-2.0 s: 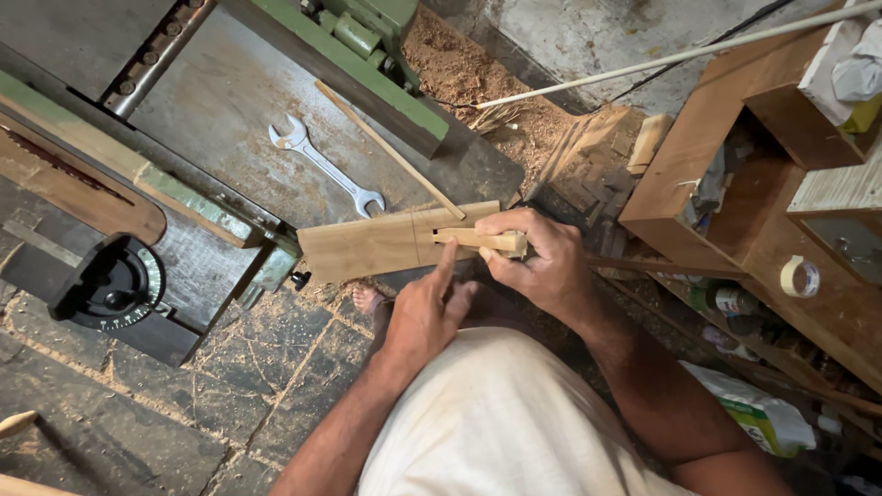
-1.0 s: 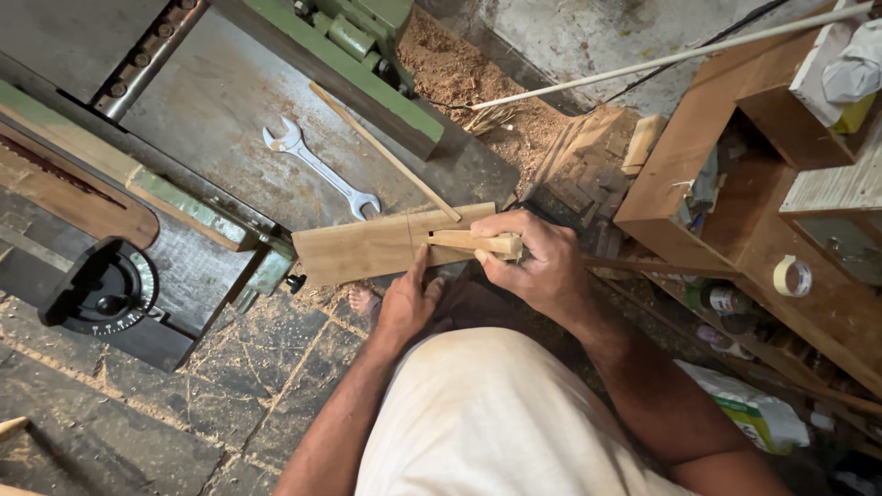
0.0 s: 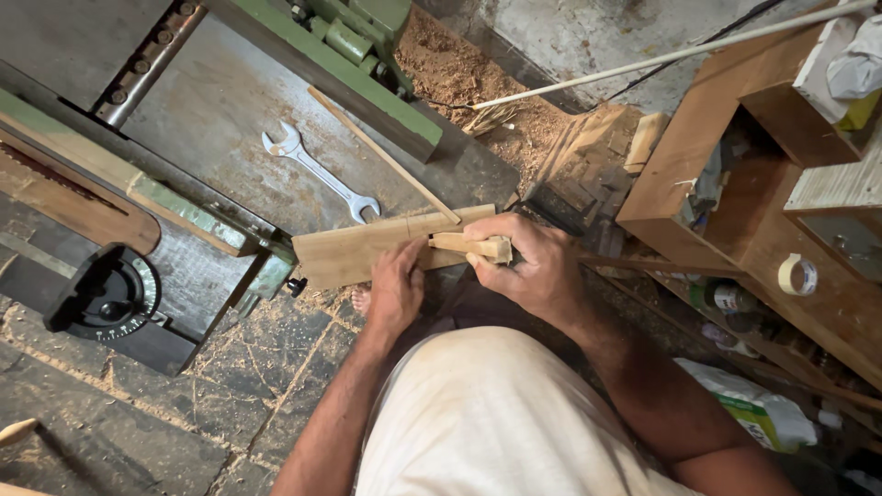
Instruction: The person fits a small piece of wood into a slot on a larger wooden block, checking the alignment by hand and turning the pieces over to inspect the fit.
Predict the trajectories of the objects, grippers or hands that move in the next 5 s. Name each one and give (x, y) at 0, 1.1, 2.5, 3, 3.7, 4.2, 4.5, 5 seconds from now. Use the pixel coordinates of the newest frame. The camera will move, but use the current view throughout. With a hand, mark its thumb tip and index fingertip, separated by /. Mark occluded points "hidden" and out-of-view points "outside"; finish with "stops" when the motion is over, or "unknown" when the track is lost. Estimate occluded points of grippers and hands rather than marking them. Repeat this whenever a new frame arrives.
pair of narrow wooden strips: (471, 244) (464, 244) (515, 233) (450, 249) (417, 244) (428, 238) stops
left hand: (414, 271)/(423, 238) (450, 331)/(455, 328) (406, 258)/(429, 245) (358, 258)/(357, 250) (358, 247)/(328, 253) (358, 252)/(336, 253) stops
right hand: (473, 258)/(480, 228) (475, 252)/(481, 227) (580, 233)/(588, 224) (555, 239)/(544, 223) (512, 227)/(510, 221) (519, 215)/(517, 207) (531, 213)/(530, 205) (531, 223)/(531, 218)

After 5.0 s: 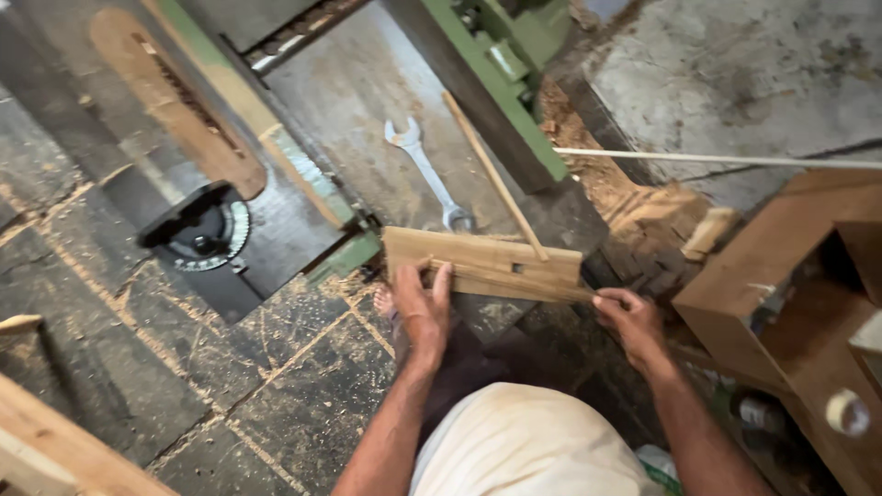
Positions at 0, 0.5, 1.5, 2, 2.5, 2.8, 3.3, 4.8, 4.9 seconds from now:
left hand: (448, 268)/(427, 262) (444, 261)/(425, 259) (436, 259)/(418, 258) (422, 256)/(415, 257) (438, 262)/(436, 250) (442, 268)/(437, 249) (435, 266)/(435, 253) (438, 271)/(437, 251) (443, 275)/(439, 248)
right hand: (599, 302)/(598, 297) (583, 305)/(581, 299) (578, 304)/(575, 296) (575, 306)/(574, 297) (590, 310)/(590, 299) (586, 311)/(591, 297) stops

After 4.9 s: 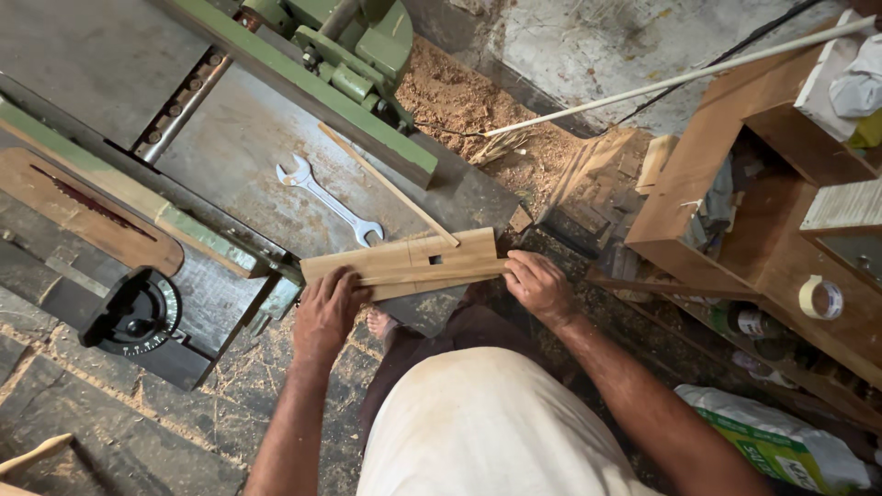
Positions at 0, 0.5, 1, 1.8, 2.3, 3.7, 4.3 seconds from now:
pair of narrow wooden strips: (430, 273) (431, 272) (434, 273) (439, 273) (497, 248) (465, 242) (471, 244)
left hand: (365, 297)/(352, 274) (414, 299)/(421, 271) (415, 295)/(421, 271) (411, 299)/(414, 273) (371, 290)/(363, 264) (369, 296)/(367, 274) (368, 291)/(366, 272)
right hand: (507, 276)/(510, 263) (505, 275)/(508, 262) (506, 277)/(519, 253) (510, 270)/(509, 266) (537, 255)/(557, 243) (485, 248)/(516, 239) (489, 252)/(519, 244)

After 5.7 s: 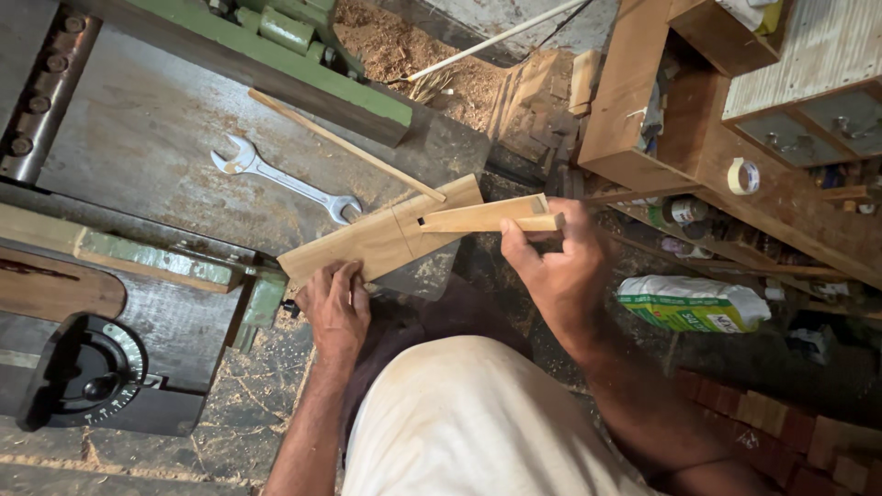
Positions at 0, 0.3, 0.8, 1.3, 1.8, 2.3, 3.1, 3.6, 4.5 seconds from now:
left hand: (360, 281)/(356, 263) (358, 280)/(355, 262) (355, 275)/(353, 259) (354, 273)/(351, 256) (352, 275)/(349, 257) (361, 271)/(357, 255) (464, 232)/(457, 215) (457, 226)/(451, 213) (452, 228)/(451, 207)
right hand: (506, 222)/(539, 207) (505, 224)/(537, 207) (505, 228)/(541, 214) (501, 229)/(542, 213) (494, 227)/(534, 209) (494, 223)/(533, 204) (488, 221)/(522, 172) (494, 221)/(512, 176) (499, 237)/(500, 190)

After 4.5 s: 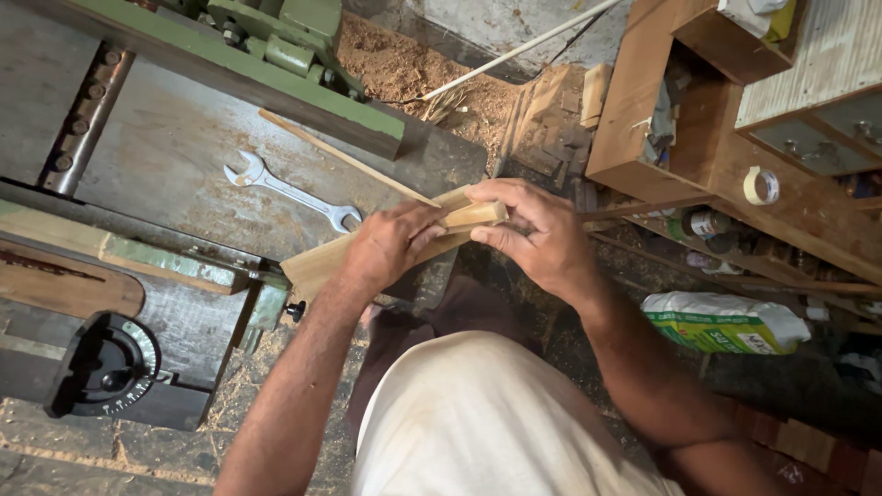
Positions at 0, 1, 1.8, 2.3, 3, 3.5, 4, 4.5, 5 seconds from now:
pair of narrow wooden strips: (466, 216) (457, 220) (454, 216) (455, 210) (447, 216) (456, 219) (462, 216) (456, 212) (449, 216)
left hand: (441, 231)/(441, 213) (427, 231)/(428, 216) (423, 230)/(424, 215) (427, 227)/(424, 216) (375, 266)/(376, 258) (388, 273)/(387, 266) (440, 231)/(436, 207) (435, 233)/(431, 213) (420, 231)/(418, 205)
right hand: (476, 236)/(475, 191) (462, 232)/(458, 204) (466, 230)/(461, 202) (463, 212)/(458, 192) (467, 212)/(465, 185) (468, 224)/(471, 198) (469, 228)/(470, 199) (473, 227)/(473, 194) (482, 237)/(483, 210)

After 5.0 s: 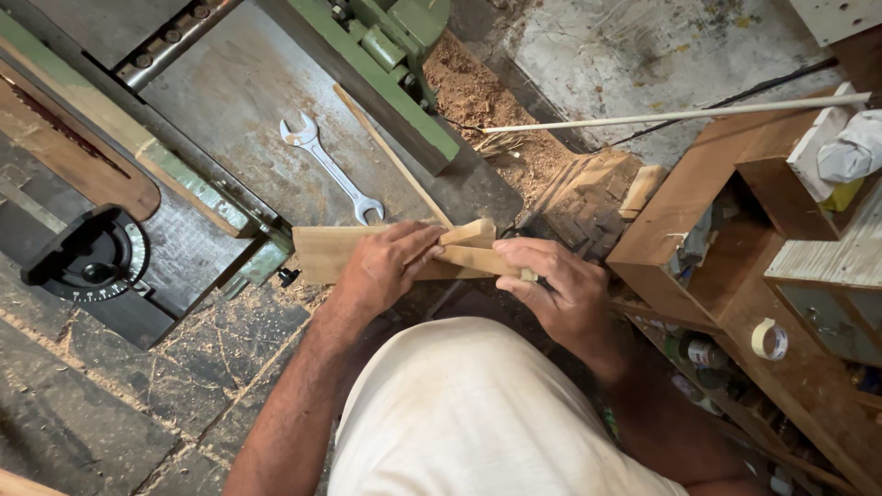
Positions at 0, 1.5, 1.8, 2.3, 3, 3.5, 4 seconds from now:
pair of narrow wooden strips: (471, 249) (459, 249) (469, 254) (473, 262) (468, 247) (464, 231) (461, 222)
left hand: (436, 252)/(443, 228) (432, 255)/(437, 235) (438, 257)/(444, 237) (448, 266)/(450, 247) (437, 274)/(427, 255) (440, 268)/(424, 244) (437, 267)/(423, 245)
right hand: (498, 281)/(510, 257) (474, 292)/(482, 257) (469, 292)/(484, 244) (471, 282)/(479, 243) (479, 261)/(483, 234) (480, 257)/(486, 227) (476, 250)/(482, 225)

